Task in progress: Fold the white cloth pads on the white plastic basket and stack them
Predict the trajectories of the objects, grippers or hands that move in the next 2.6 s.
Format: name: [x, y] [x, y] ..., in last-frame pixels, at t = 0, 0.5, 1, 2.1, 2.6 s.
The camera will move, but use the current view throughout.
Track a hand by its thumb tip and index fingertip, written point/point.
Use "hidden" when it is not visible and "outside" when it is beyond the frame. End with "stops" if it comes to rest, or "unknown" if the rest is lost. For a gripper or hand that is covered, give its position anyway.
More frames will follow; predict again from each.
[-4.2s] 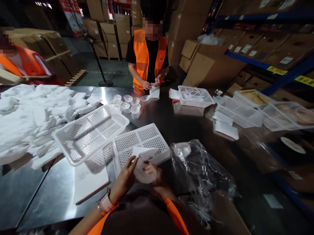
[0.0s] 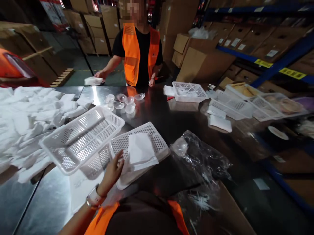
left hand: [124, 158]/[124, 149] [149, 149]/[153, 140] [130, 159]/[141, 155] [129, 147]/[129, 153] [130, 145]/[130, 151]

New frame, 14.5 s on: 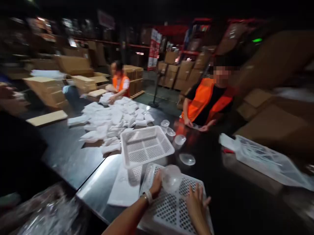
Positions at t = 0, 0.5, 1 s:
small clear plastic dish: [187, 159] [190, 161] [178, 179]
right hand: [188, 188]/[187, 182] [182, 166]/[183, 167] [173, 190]/[169, 183]

